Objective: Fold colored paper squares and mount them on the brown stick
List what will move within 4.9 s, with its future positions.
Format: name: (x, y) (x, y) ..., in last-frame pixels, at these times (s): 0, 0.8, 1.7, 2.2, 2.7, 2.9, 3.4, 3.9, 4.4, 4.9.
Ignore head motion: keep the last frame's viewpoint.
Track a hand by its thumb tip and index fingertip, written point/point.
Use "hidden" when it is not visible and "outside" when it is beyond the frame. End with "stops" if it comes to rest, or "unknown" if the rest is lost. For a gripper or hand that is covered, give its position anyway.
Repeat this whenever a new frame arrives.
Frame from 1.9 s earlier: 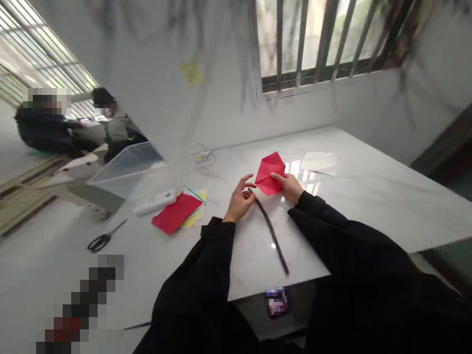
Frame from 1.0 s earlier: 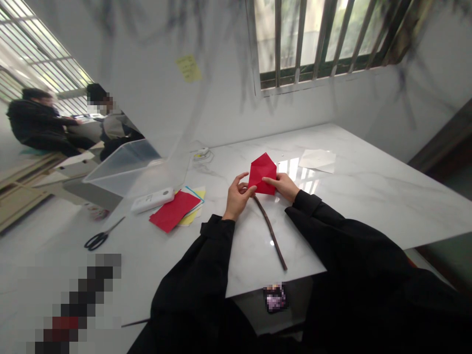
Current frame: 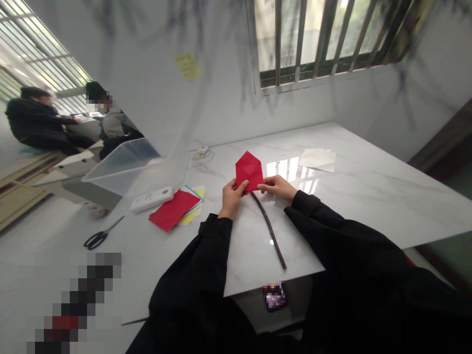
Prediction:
red paper square: (249, 172) (248, 173) (252, 175) (257, 177) (258, 177) (261, 174) (260, 178) (254, 178) (256, 181) (256, 183)
right hand: (256, 186)/(261, 192) (256, 186)/(261, 195) (256, 189)/(256, 189) (257, 188)/(258, 189) (257, 186)/(261, 189) (259, 180)/(263, 184) (258, 180)/(265, 183) (276, 160)/(262, 174) (266, 167)/(263, 177) (267, 167)/(259, 177)

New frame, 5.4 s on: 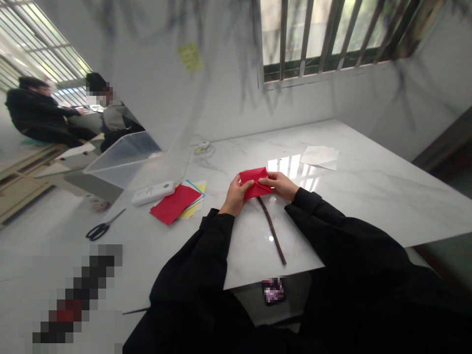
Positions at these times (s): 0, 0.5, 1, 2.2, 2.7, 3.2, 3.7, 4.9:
right hand: (258, 180)/(256, 177) (257, 180)/(256, 182) (256, 179)/(256, 181) (257, 179)/(257, 179) (257, 182)/(256, 182) (276, 164)/(279, 162) (278, 162)/(279, 162) (273, 168)/(275, 169)

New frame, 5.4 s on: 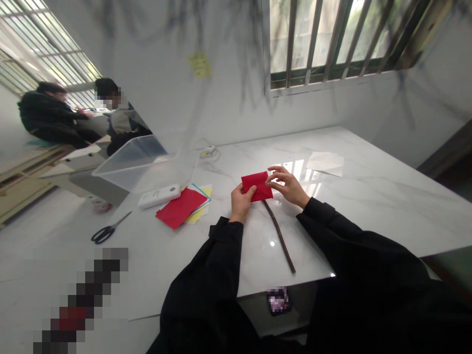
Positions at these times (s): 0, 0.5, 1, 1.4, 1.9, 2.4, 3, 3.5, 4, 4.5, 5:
red paper square: (257, 187) (259, 187) (260, 187) (261, 186) (263, 187) (273, 181) (287, 168) (276, 182) stops
brown stick: (280, 234) (280, 234) (280, 234) (280, 234) (280, 234) (280, 234) (255, 187) (248, 225) (249, 229) stops
left hand: (257, 184)/(254, 180) (261, 186)/(259, 182) (260, 184)/(259, 181) (263, 186)/(261, 181) (262, 186)/(261, 182) (253, 180)/(256, 182) (260, 191)/(255, 179) (266, 184)/(266, 181) (271, 189)/(271, 184) stops
right hand: (266, 184)/(267, 184) (263, 188)/(263, 188) (263, 187)/(263, 187) (263, 186)/(265, 185) (263, 186)/(264, 172) (272, 181)/(271, 178) (287, 167)/(285, 168) (277, 183)/(273, 178) (278, 183)/(280, 179) stops

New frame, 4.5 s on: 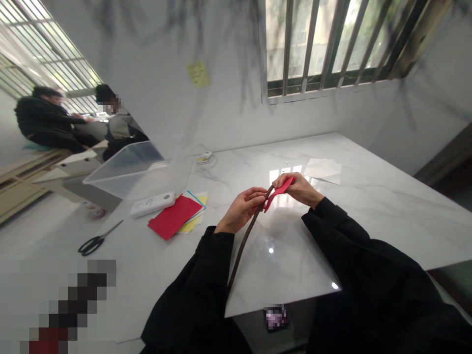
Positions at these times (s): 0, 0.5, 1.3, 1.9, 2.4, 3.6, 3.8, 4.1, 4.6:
red paper square: (277, 192) (276, 191) (279, 182) (260, 171) (259, 169) (260, 171) stops
brown stick: (244, 241) (244, 242) (247, 234) (248, 222) stops
left hand: (267, 198)/(267, 193) (267, 199)/(267, 192) (265, 202)/(268, 197) (255, 192)/(253, 186) (255, 192)/(252, 186) (255, 193)/(253, 187) stops
right hand: (276, 191)/(279, 188) (275, 192)/(275, 187) (278, 184)/(278, 177) (271, 180)/(274, 172) (271, 182)/(273, 180) (275, 192)/(271, 192) (275, 192)/(269, 189) (276, 192)/(271, 191) (279, 188)/(283, 170)

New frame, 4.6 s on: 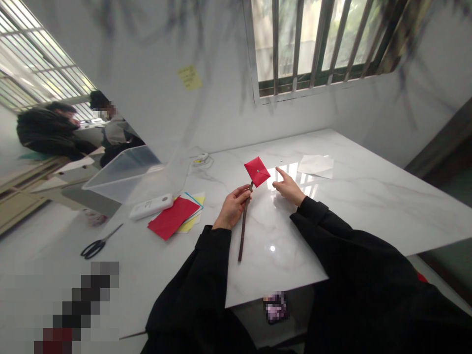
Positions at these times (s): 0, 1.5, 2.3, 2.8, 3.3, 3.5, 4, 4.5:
red paper square: (257, 171) (240, 177) (244, 186) (248, 188) (252, 183) (255, 183) (256, 180) (256, 179)
brown stick: (244, 220) (266, 220) (277, 235) (275, 240) (261, 242) stops
small metal pin: (257, 171) (239, 177) (244, 186) (248, 188) (254, 200) (256, 205) (262, 218) (262, 218)
left hand: (252, 192)/(250, 186) (238, 185)/(236, 181) (241, 184)/(242, 186) (247, 186)/(248, 187) (248, 187)/(245, 186) (246, 189)/(243, 185) (252, 190)/(241, 178) (247, 188)/(235, 175)
right hand: (273, 185)/(277, 168) (255, 213)/(257, 221) (255, 188)/(254, 196) unknown

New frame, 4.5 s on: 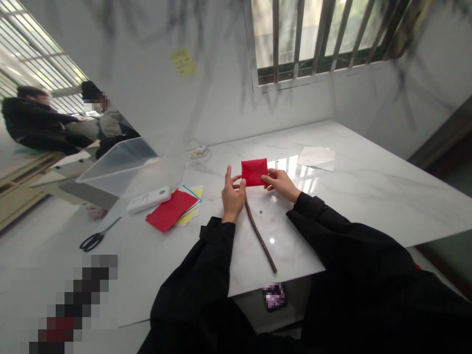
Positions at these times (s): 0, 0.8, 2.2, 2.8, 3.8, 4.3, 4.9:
red paper square: (254, 172) (250, 173) (256, 170) (255, 176) (260, 180) (332, 127) (321, 160)
left hand: (246, 182)/(234, 168) (247, 180)/(242, 177) (245, 184)/(235, 178) (244, 184)/(242, 174) (245, 182)/(243, 173) (245, 182)/(243, 172) (246, 183)/(244, 177)
right hand: (259, 178)/(262, 178) (262, 175)/(271, 153) unknown

